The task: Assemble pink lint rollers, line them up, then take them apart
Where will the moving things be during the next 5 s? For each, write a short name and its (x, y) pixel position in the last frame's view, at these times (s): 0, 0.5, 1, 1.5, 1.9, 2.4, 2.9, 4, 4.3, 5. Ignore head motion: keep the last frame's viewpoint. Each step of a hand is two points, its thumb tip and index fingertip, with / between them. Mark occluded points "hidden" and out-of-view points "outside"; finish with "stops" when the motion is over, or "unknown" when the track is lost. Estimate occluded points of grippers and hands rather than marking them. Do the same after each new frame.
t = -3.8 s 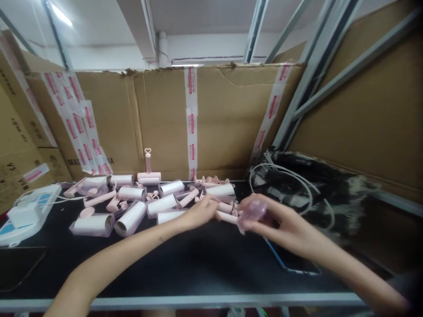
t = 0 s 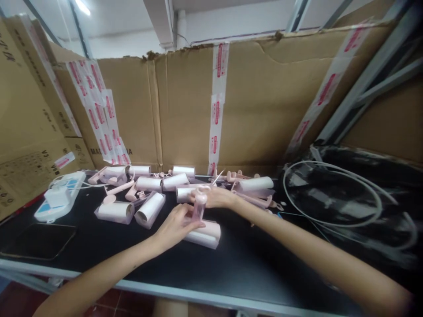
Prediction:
pink roller frame: (206, 228) (191, 218) (196, 231) (192, 242) (194, 244) (206, 244) (237, 216) (217, 217) stops
white lint roll: (202, 239) (195, 229) (181, 228) (182, 240) (186, 242) (193, 241) (221, 218) (188, 196) (182, 192) (194, 187)
clear purple roller cover: (200, 243) (197, 235) (189, 212) stops
purple handle with heart loop: (199, 208) (209, 204) (217, 254) (225, 253) (219, 255) (249, 248) (279, 230) (247, 230) stops
round pink end cap: hidden hidden (199, 205) (191, 216) (197, 223) (202, 215) hidden (201, 193) (202, 188) (190, 212)
thin metal pry tool: hidden hidden (247, 216) (218, 219) (214, 237) (216, 239) (244, 224) hidden hidden hidden
left hand: (203, 224)/(195, 215) (192, 236)/(185, 204) (174, 213)/(194, 212) (195, 238)/(188, 220) (199, 246)/(191, 224) (211, 236)/(196, 218) (232, 202)/(222, 201) (184, 201)/(192, 188) (186, 198)/(184, 182) (204, 190)/(197, 180)
right hand: (194, 198)/(191, 198) (196, 213)/(197, 212) (222, 250)/(208, 245) (236, 232)/(228, 230) (221, 250)/(220, 259) (230, 258)/(217, 266) (243, 224)/(236, 229) (200, 196)/(203, 189) (203, 191)/(207, 184) (195, 171)/(195, 169)

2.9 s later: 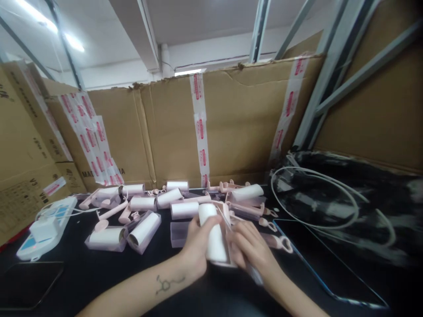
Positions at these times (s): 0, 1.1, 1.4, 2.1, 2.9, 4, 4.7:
pink roller frame: (227, 231) (206, 234) (206, 234) (206, 234) (213, 229) (226, 263) (221, 233)
white lint roll: (213, 234) (182, 213) (176, 209) (186, 203) (186, 225) stops
purple handle with heart loop: (270, 240) (241, 244) (241, 244) (241, 244) (249, 247) (259, 240) (204, 287)
round pink end cap: hidden (193, 208) (192, 203) (183, 231) hidden hidden hidden
left hand: (221, 216)/(214, 215) (178, 218)/(184, 204) (178, 215)/(176, 198) (195, 205)/(187, 196) (219, 242)/(208, 234) (219, 269)/(221, 249) (225, 268)/(221, 267)
right hand: (235, 238)/(229, 244) (192, 212)/(193, 205) (194, 207)/(197, 200) (184, 188)/(183, 185) (245, 241)/(236, 233) (237, 218)/(240, 212) (224, 279)/(214, 242)

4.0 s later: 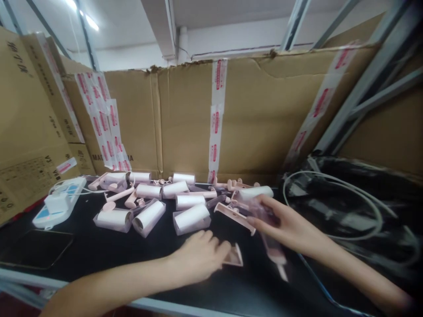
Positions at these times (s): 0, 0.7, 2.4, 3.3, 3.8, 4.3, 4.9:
pink roller frame: (230, 256) (230, 228) (222, 228) (222, 228) (222, 228) (223, 237) (188, 232)
purple handle with heart loop: (271, 240) (210, 275) (208, 202) hidden hidden hidden hidden
left hand: (222, 261)/(226, 243) (232, 261)/(226, 260) (210, 213)/(212, 204) unknown
right hand: (248, 216)/(251, 210) (231, 270)/(222, 235) (223, 193)/(229, 198) (256, 185)/(251, 176) (254, 176)/(255, 176) (236, 244)/(220, 233) (222, 205)/(219, 201)

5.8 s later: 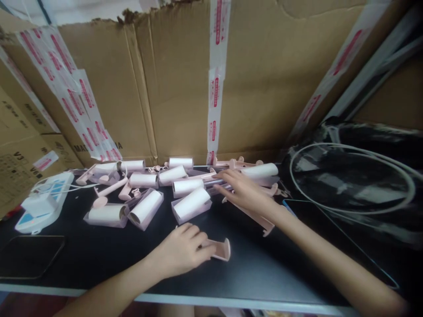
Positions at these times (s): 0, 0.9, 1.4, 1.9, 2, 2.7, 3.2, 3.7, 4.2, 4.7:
pink roller frame: (213, 249) (188, 230) (188, 230) hidden hidden hidden hidden hidden hidden hidden
white lint roll: (192, 203) (205, 236) (222, 194) (181, 203) (181, 203) (176, 202) (176, 205) (173, 204) (174, 215) (174, 220)
clear purple roller cover: (193, 213) (190, 208) (197, 240) (200, 244) (200, 244) hidden hidden hidden hidden hidden
round pink end cap: hidden (183, 207) (186, 238) (191, 242) (191, 242) hidden hidden hidden hidden hidden
round pink end cap: hidden (192, 206) (202, 239) (208, 242) (208, 242) hidden hidden hidden hidden hidden
left hand: (210, 253)/(213, 244) (181, 207)/(181, 207) (186, 257)/(186, 233) (188, 208)/(183, 191) (185, 211)/(183, 194) (186, 210)/(181, 190) (182, 210)/(177, 182) unknown
right hand: (216, 186)/(213, 178) (215, 234)/(207, 216) (226, 202)/(223, 177) (196, 227)/(190, 222) (197, 232)/(191, 233) (182, 203)/(171, 198) (178, 209)/(173, 197) (177, 208)/(172, 190) (172, 208)/(178, 200) (171, 213)/(166, 208)

